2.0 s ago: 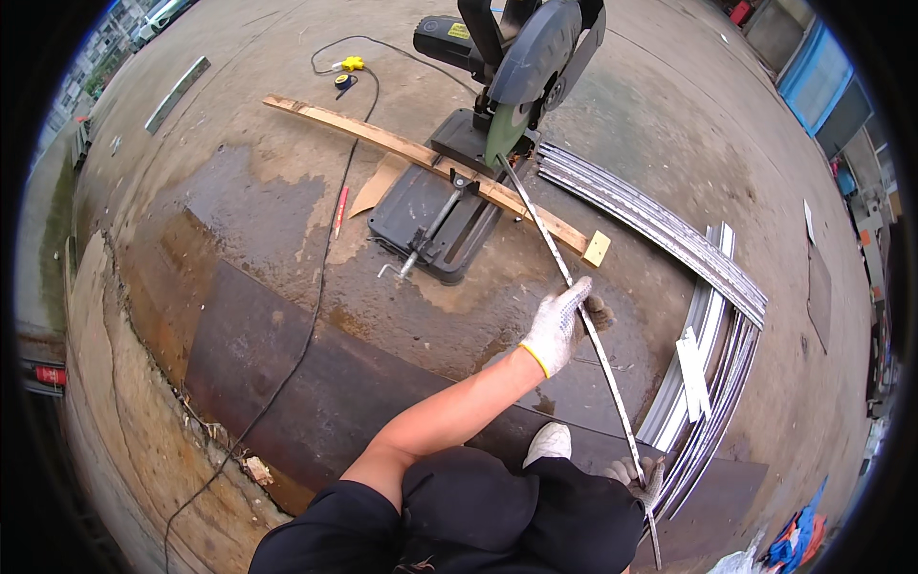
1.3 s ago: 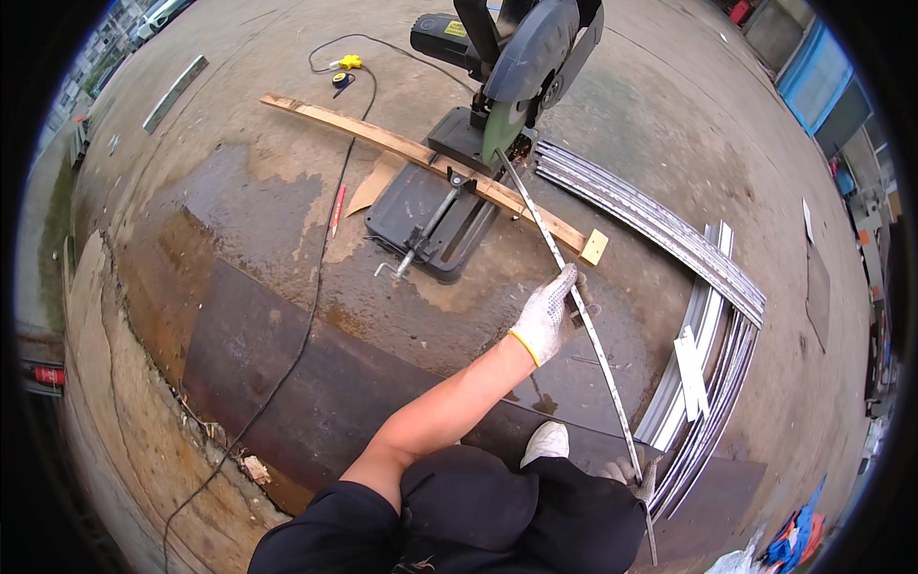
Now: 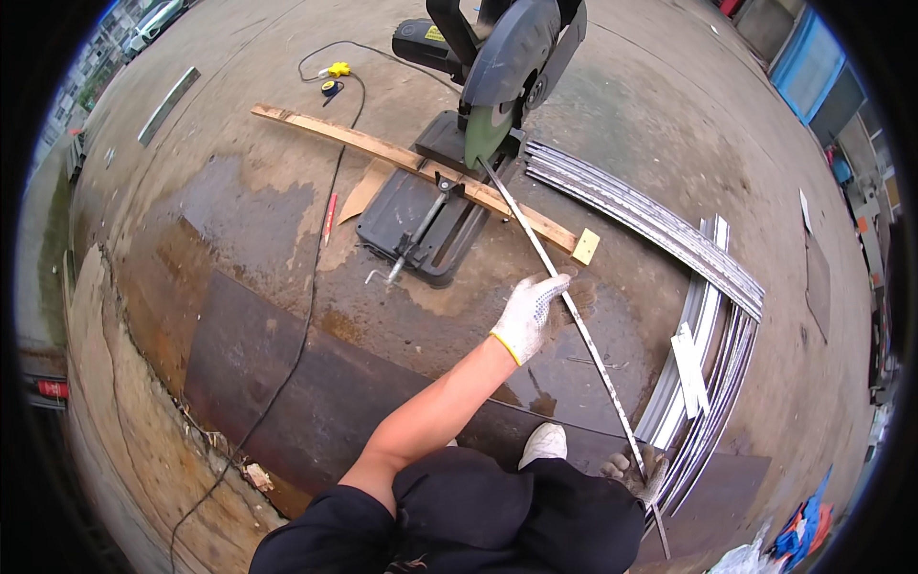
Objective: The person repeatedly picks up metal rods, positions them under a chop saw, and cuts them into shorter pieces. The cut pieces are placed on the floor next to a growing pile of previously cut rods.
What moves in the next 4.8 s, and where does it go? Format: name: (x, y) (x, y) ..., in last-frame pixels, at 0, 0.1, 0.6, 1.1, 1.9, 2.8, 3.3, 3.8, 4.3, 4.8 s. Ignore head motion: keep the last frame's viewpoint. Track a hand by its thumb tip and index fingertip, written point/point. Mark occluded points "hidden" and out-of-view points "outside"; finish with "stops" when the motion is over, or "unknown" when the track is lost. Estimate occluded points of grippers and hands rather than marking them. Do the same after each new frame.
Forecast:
long thin metal rod: (587, 337) (588, 335) (595, 352) (607, 358) (709, 451) hidden hidden hidden hidden hidden
long thin metal rod: hidden hidden hidden hidden hidden (649, 245) (647, 292) (567, 336) (555, 337) (565, 331)
left hand: (564, 274)/(575, 274) (572, 278)/(576, 279) (574, 276)/(572, 279) (591, 281)/(582, 281) (598, 419)/(593, 421) (593, 393)/(589, 392) (608, 347)/(603, 351) (564, 290)/(564, 293) (549, 282)/(549, 292) (554, 277)/(557, 279)
right hand: (669, 461)/(656, 442) (669, 462)/(652, 442) (670, 466)/(648, 445) (665, 464)/(650, 446) (679, 506)/(682, 490) (692, 279)/(692, 275) (685, 367)/(686, 375) (612, 460)/(600, 477) (600, 466)/(586, 475) (602, 465)/(610, 456)

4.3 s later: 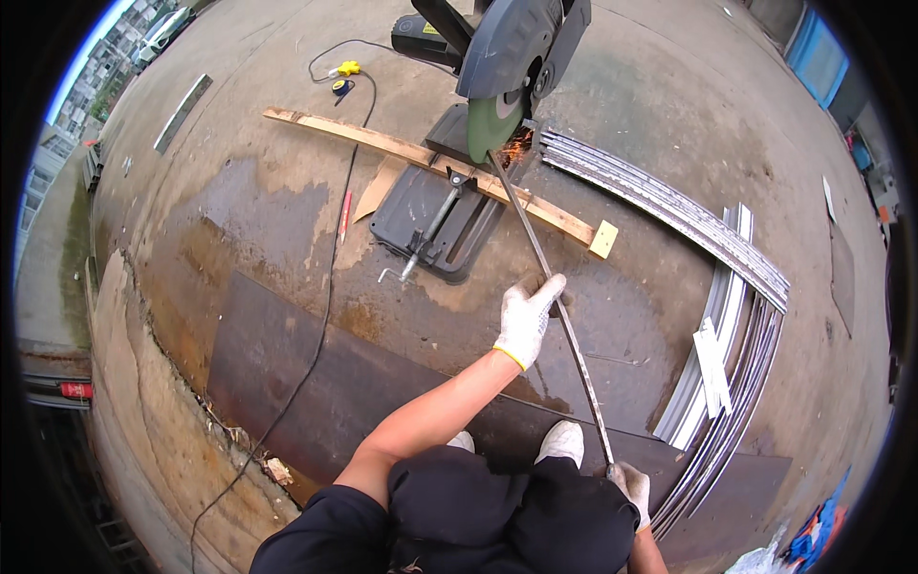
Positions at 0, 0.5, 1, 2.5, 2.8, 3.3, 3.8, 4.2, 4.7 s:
long thin metal rod: (569, 333) (579, 327) (589, 327) (612, 314) (618, 307) (657, 266) (663, 271) (614, 303) (578, 322)
left hand: (562, 277)/(562, 287) (566, 271)/(570, 273) (572, 269)/(579, 267) (592, 257)/(589, 262) (602, 253)/(599, 256) (628, 225)/(631, 235) (622, 229)/(626, 227) (596, 258)/(597, 259) (569, 260)/(567, 268)
right hand: (614, 466)/(600, 475) (617, 465)/(625, 456) (624, 460)/(636, 455) (653, 435)/(662, 412) (666, 429)/(664, 414) (731, 358)/(734, 349) (739, 348)/(742, 340) (676, 416)/(673, 415) (616, 452)/(608, 450)

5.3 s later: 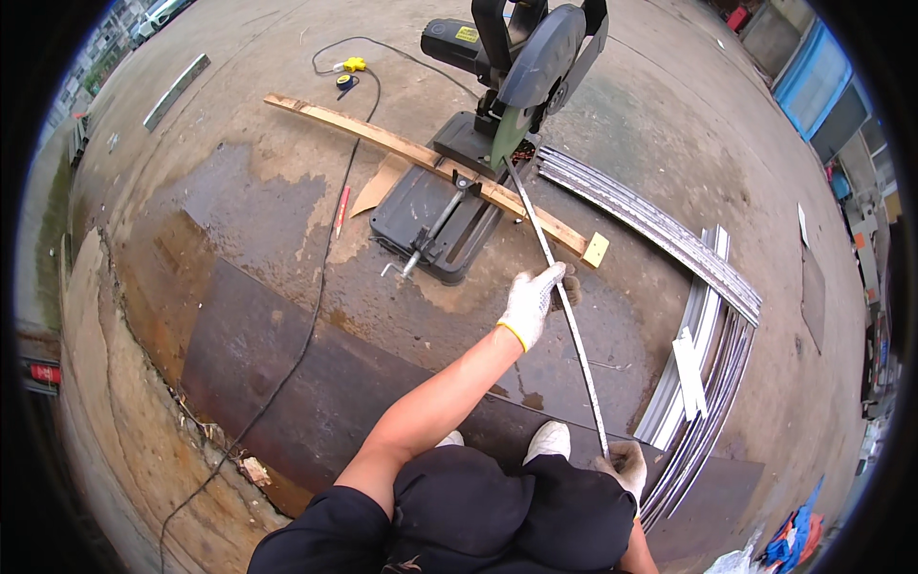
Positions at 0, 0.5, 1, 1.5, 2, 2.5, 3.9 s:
long thin metal rod: (574, 330) (578, 323) (585, 321) (624, 319) (718, 448) (631, 340) (590, 330)
left hand: (560, 266)/(567, 270) (569, 269)/(563, 276) (568, 265)/(575, 267) (629, 306)/(635, 308) (670, 445)/(657, 461) (629, 320)/(639, 316) (572, 283)/(579, 278)
right hand: (599, 460)/(607, 451) (614, 455)/(604, 450) (621, 451)/(631, 438) (625, 436)/(643, 418) (789, 447)/(770, 458) (698, 465)/(678, 444) (645, 458)/(637, 451)

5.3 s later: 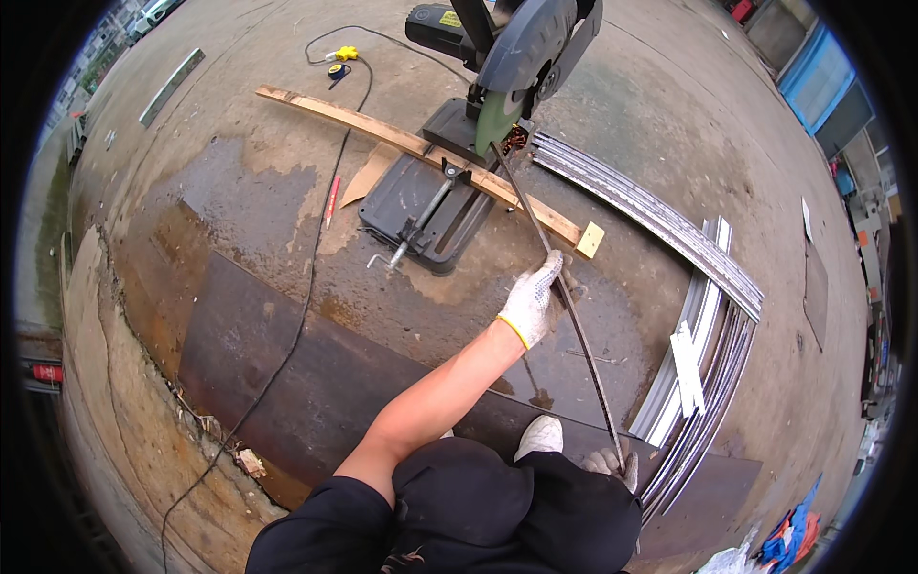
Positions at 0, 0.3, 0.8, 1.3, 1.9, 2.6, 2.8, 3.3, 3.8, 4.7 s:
long thin metal rod: (577, 321) (578, 325) (580, 314) (580, 314) (663, 361) (724, 424) (740, 399) hidden hidden hidden
long thin metal rod: hidden hidden hidden hidden hidden hidden hidden (652, 240) (647, 293) (555, 322)
left hand: (553, 254)/(563, 261) (547, 250)/(558, 260) (548, 243)/(561, 254) (547, 238)/(564, 250) (637, 351)/(637, 342) (595, 411)/(593, 409) (594, 407)/(591, 404) (579, 386)/(574, 381) (595, 359)/(595, 358) (562, 291)/(561, 293)
right hand: (631, 454)/(625, 455) (638, 456)/(631, 456) (643, 456)/(629, 461) (638, 456)/(629, 461) (675, 474)/(672, 466) (703, 455)/(694, 440) (710, 324)/(704, 325) (684, 268)/(685, 265) (684, 364)/(687, 368) (591, 446)/(580, 450)

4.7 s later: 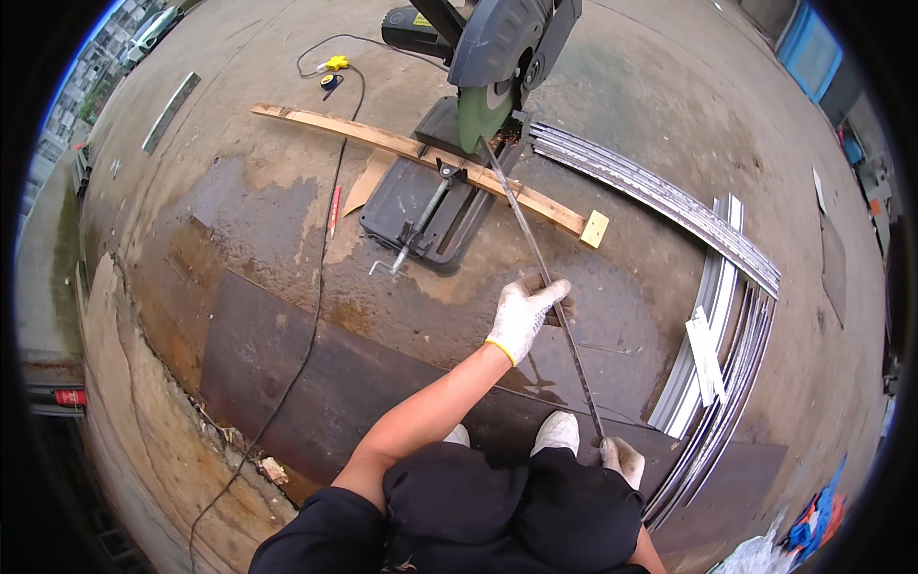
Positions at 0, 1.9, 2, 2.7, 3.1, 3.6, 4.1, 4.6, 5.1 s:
long thin metal rod: (561, 316) (564, 306) (563, 307) (562, 308) (565, 305) (564, 303) (571, 302) (569, 303) (580, 298)
left hand: (564, 284)/(564, 286) (561, 278)/(561, 262) (559, 278)/(559, 262) (558, 267)/(560, 262) (554, 270)/(559, 259) (567, 272)/(555, 267) (565, 252)/(565, 257) (550, 246)/(558, 249) (559, 240)/(565, 243)
right hand: (605, 441)/(595, 445) (597, 441)/(601, 428) (594, 442)/(594, 434) (585, 458)/(592, 453) (599, 457)/(605, 450) (599, 451)/(594, 445) (605, 444)/(614, 437) (604, 441)/(609, 442) (624, 435)/(626, 428)

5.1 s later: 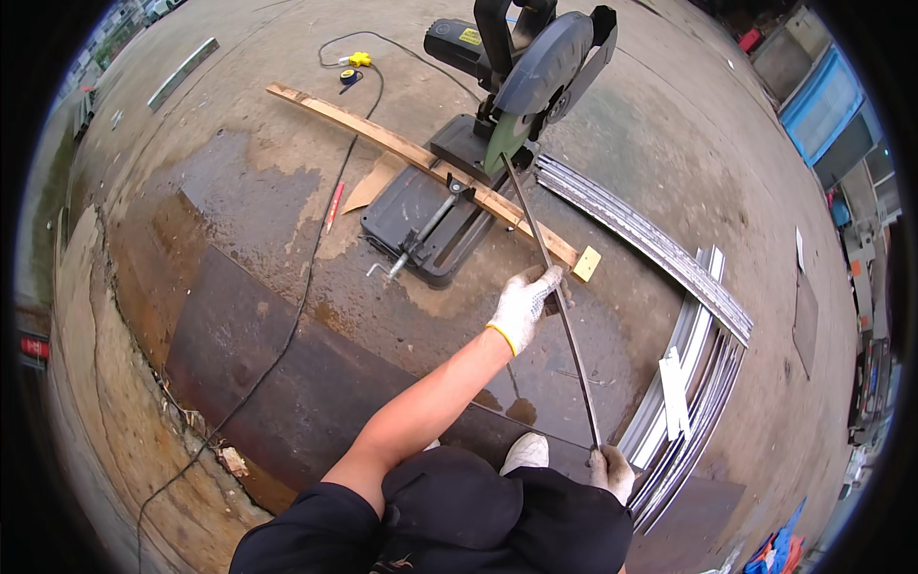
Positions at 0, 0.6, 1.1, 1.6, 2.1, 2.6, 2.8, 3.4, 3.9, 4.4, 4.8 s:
long thin metal rod: (568, 326) (613, 321) (727, 232) (694, 410) (601, 350) (579, 346) (576, 349) (583, 339) stops
left hand: (557, 270)/(561, 273) (577, 262)/(583, 257) (685, 336)/(699, 288) (648, 373)/(663, 385) (611, 328)/(606, 330) (579, 303)/(577, 301) (570, 302)/(569, 298) (579, 297)/(579, 291) (565, 293)/(570, 289) (561, 287)/(570, 287) (565, 278)/(572, 290)
right hand: (594, 459)/(597, 453) (671, 419)/(675, 412) (713, 392)/(714, 387) (780, 435)/(771, 411) (653, 465)/(643, 444) (643, 457)/(628, 441) (629, 453)/(617, 450) (636, 456)/(629, 443) (634, 459)/(627, 454) stops

